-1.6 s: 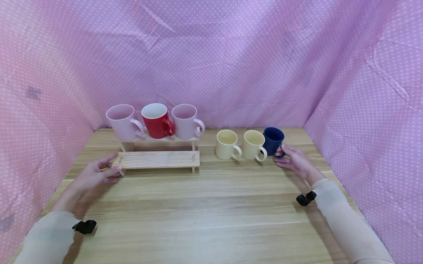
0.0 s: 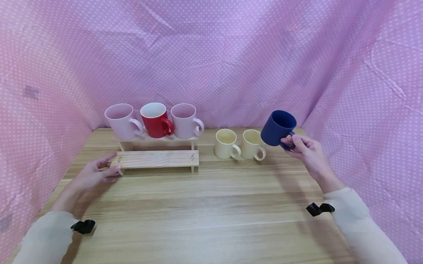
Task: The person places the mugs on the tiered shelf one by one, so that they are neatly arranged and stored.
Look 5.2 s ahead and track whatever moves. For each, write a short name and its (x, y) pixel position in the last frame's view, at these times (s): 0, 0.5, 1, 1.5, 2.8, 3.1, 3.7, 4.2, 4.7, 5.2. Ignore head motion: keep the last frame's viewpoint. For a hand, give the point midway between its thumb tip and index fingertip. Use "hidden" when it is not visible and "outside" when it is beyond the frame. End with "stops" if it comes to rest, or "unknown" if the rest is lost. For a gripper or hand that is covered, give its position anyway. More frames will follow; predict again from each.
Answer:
dark blue mug: (278, 128) (239, 137) (204, 142) (160, 147) (130, 154) stops
right hand: (289, 140) (252, 146) (217, 151) (170, 155) (134, 162) (133, 161) (133, 161) (142, 158) (181, 151) (249, 135)

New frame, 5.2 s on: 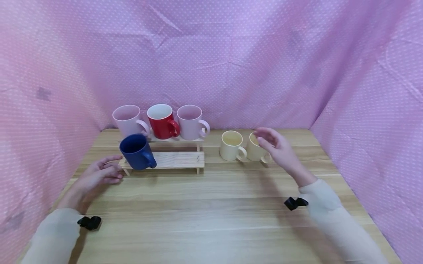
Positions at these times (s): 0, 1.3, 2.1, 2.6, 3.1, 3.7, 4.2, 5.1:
pale yellow mug: (256, 147) (256, 147) (258, 145) (258, 146) (258, 146) (259, 145) (259, 136) (187, 152)
right hand: (255, 136) (268, 150) (266, 154) (265, 153) (265, 154) (267, 153) (272, 148) (199, 157)

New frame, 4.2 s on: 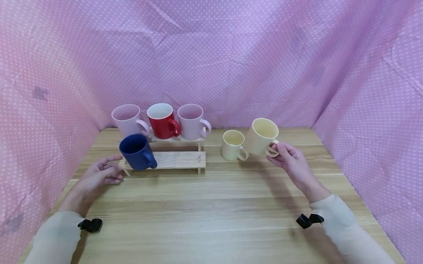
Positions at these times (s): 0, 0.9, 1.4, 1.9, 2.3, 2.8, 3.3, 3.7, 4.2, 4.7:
pale yellow mug: (262, 136) (188, 152) (170, 153) (164, 152) stops
right hand: (274, 149) (200, 158) (180, 157) (173, 156) (172, 157) (171, 159) (174, 158) (197, 152) (246, 135) (252, 144)

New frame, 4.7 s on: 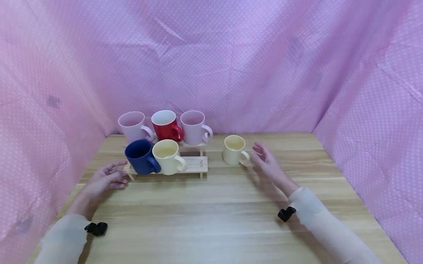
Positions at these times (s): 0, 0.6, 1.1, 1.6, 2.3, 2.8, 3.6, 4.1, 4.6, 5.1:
pale yellow mug: (234, 150) (234, 150) (234, 149) (233, 152) (233, 156) (225, 159) (197, 154) (193, 156) stops
right hand: (253, 148) (245, 159) (242, 156) (242, 159) (242, 166) (238, 165) (210, 160) (205, 163) stops

